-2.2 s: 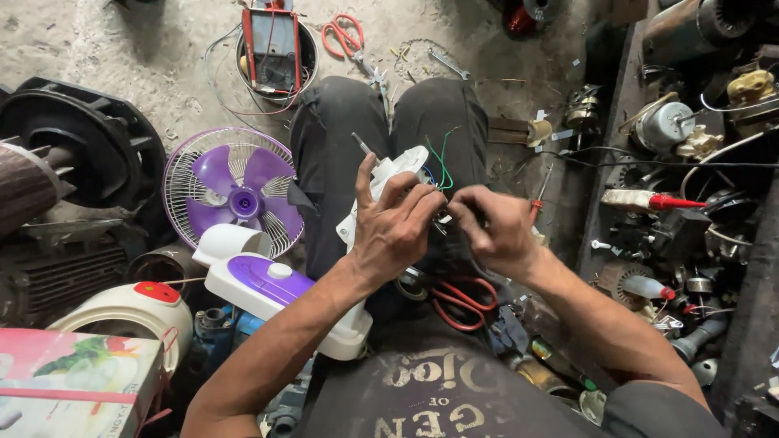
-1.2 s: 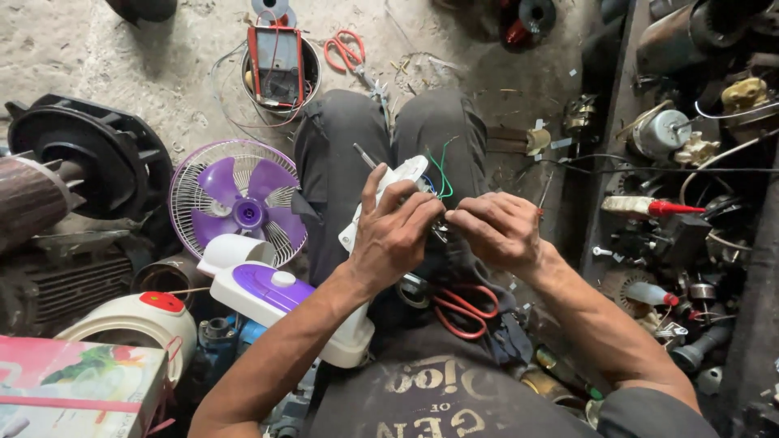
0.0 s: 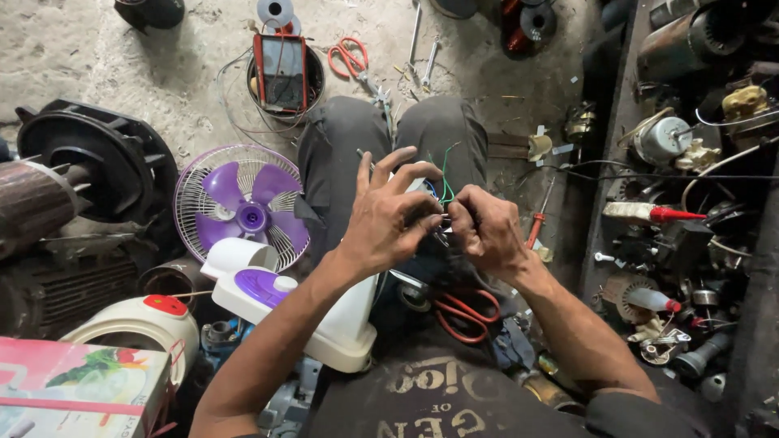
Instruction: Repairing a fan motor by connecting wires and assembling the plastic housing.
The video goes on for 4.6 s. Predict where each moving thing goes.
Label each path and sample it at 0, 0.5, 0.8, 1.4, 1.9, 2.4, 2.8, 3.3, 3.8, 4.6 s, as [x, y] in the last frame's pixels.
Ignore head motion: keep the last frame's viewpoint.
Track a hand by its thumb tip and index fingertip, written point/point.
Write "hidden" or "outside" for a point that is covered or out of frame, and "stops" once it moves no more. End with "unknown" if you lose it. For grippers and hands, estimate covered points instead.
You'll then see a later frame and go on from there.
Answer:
large red-handled scissors: [452, 309] [452, 309] [452, 309] [452, 309] [452, 309] [456, 301] [499, 313] [498, 294] [538, 280] [529, 279]
roll of black electrical tape: [415, 298] [415, 298] [415, 298] [415, 298] [415, 298] [428, 295] [438, 292] [452, 288] [490, 264] [474, 266]
left hand: [442, 222]/[436, 216] [442, 211]/[439, 207] [443, 210]/[439, 206] [447, 211]/[442, 209] [444, 213]/[438, 209] [440, 292]/[448, 275] [422, 320]/[415, 316] [434, 319]/[452, 301] [480, 293]/[482, 270] [476, 279]/[476, 264]
right hand: [451, 204]/[455, 215] [439, 230]/[445, 227] [443, 210]/[440, 203] [446, 205]/[450, 196] [444, 206]/[443, 203] [467, 318]/[473, 290] [494, 337]/[510, 329] [469, 321]/[469, 277] [499, 294]/[512, 271] [478, 286]/[498, 273]

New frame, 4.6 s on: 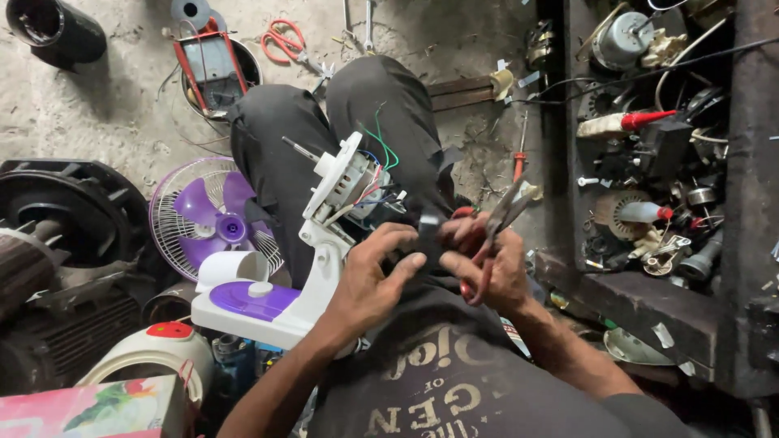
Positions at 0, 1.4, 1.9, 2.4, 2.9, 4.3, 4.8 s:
large red-handled scissors: [488, 238] [436, 266] [494, 280] [464, 298] [438, 256] [412, 276] [412, 276]
roll of black electrical tape: [427, 240] [394, 295] hidden hidden hidden [368, 277] [368, 277]
left hand: [423, 255]/[424, 238] [404, 271]/[380, 261] [411, 287]/[403, 280] [422, 288]/[413, 279] [398, 264]/[399, 256] [358, 195]/[358, 173] [360, 191]/[361, 189]
right hand: [437, 258]/[456, 239] [432, 297]/[435, 281] [499, 305]/[494, 272] [471, 330]/[460, 282] [460, 286]/[431, 257] [383, 188]/[375, 184] [380, 190]/[374, 190]

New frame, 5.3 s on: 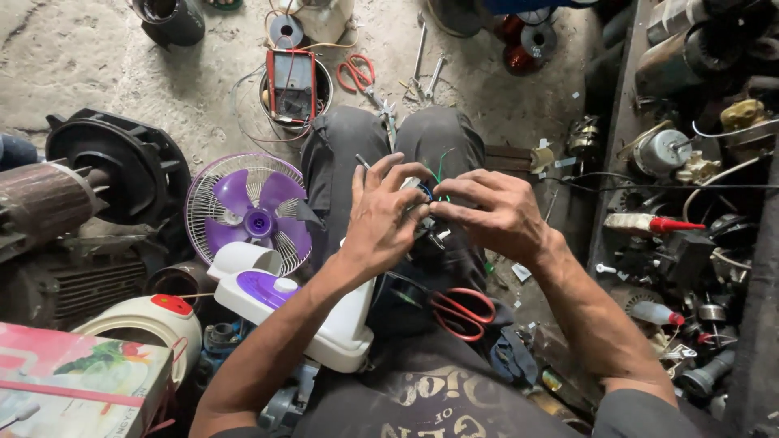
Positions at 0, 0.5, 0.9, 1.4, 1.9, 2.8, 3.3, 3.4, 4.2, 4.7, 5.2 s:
left hand: [430, 208]/[427, 206] [433, 219]/[430, 211] [430, 212]/[429, 209] [433, 212]/[429, 208] [432, 205]/[434, 208] [435, 209]/[432, 209] [432, 204]/[432, 204] [432, 207]/[433, 204] [443, 213]/[435, 209] [429, 228]/[426, 210] [404, 208]/[400, 186]
right hand: [450, 200]/[434, 207] [444, 210]/[440, 191] [438, 208]/[449, 203] [437, 200]/[438, 197] [447, 190]/[435, 189] [443, 203]/[436, 198] [447, 198]/[438, 207] [448, 197]/[438, 200] [446, 211]/[446, 212] [439, 180]/[435, 185] [460, 198]/[455, 199]

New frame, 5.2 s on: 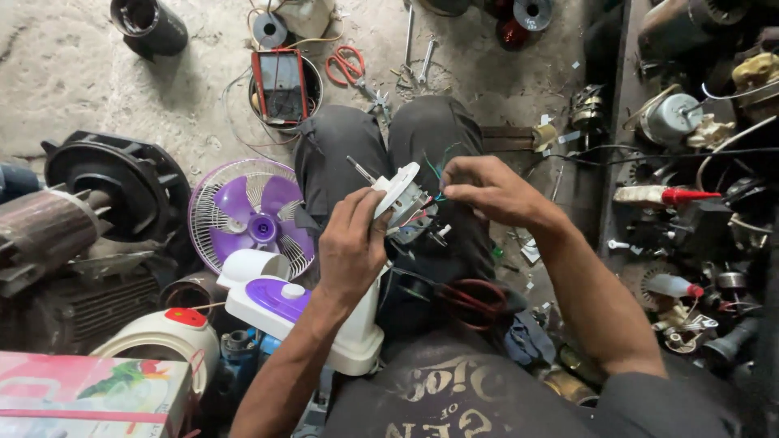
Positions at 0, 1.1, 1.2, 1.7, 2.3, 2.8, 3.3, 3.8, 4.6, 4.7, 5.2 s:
left hand: [392, 211]/[385, 189] [426, 222]/[424, 222] [425, 220]/[425, 222] [414, 211]/[411, 214] [405, 231]/[408, 229] [388, 227]/[395, 222] [416, 227]/[430, 218] [429, 220]/[433, 218] stops
right hand: [450, 192]/[446, 193] [480, 215]/[482, 213] [482, 224]/[484, 222] [467, 235]/[466, 234] [429, 212]/[424, 206] [428, 202]/[426, 204] [432, 203]/[432, 200] [442, 232]/[436, 229] [446, 220]/[444, 230] [444, 219]/[443, 230] [449, 227]/[438, 221]

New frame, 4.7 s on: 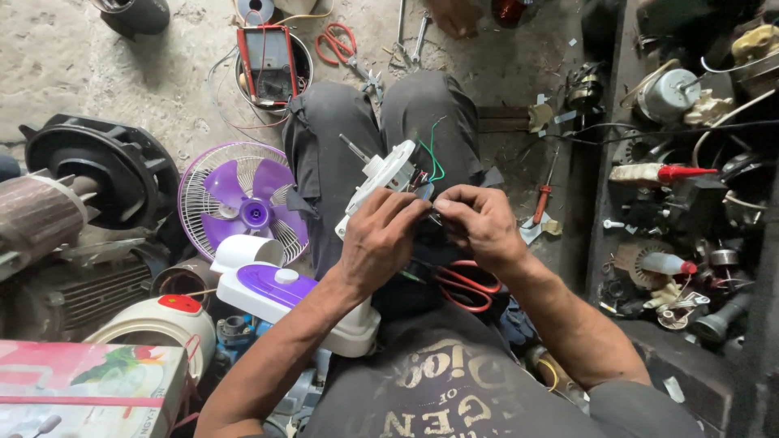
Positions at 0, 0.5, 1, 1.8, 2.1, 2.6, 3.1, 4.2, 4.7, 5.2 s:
large red-handled scissors: [450, 280] [450, 280] [450, 280] [450, 280] [450, 280] [450, 280] [450, 280] [450, 280] [460, 276] [504, 280]
left hand: [421, 205]/[433, 203] [423, 205]/[429, 205] [419, 204]/[427, 209] [424, 204]/[429, 211] [424, 204]/[430, 212] [423, 202]/[429, 213] [418, 205]/[431, 194] [429, 202]/[422, 200] [431, 283]/[435, 275] [420, 287]/[425, 279]
right hand: [439, 201]/[437, 212] [443, 208]/[433, 203] [446, 207]/[429, 203] [438, 215]/[433, 216] [442, 211]/[437, 221] [441, 210]/[440, 226] [439, 210]/[437, 206] [440, 210]/[439, 209] [468, 296]/[470, 272] [496, 301]/[510, 289]

